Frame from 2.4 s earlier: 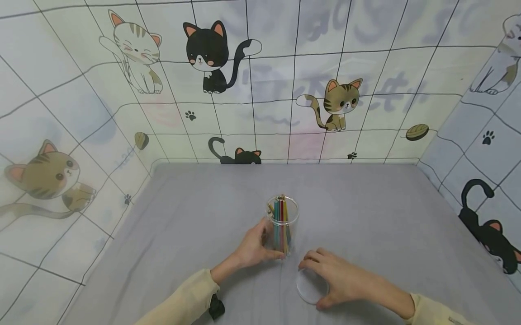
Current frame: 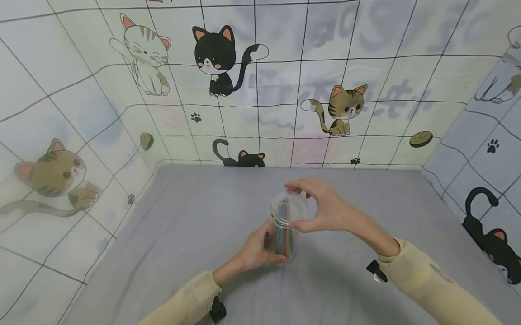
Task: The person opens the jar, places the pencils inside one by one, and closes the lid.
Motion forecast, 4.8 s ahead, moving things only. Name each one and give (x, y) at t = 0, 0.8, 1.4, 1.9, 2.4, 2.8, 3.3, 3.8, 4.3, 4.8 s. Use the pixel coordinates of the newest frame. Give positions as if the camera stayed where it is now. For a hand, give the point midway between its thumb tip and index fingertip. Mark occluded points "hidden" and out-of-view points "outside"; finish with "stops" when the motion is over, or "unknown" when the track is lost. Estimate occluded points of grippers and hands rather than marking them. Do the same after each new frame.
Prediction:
right hand: (292, 206) (286, 213) stops

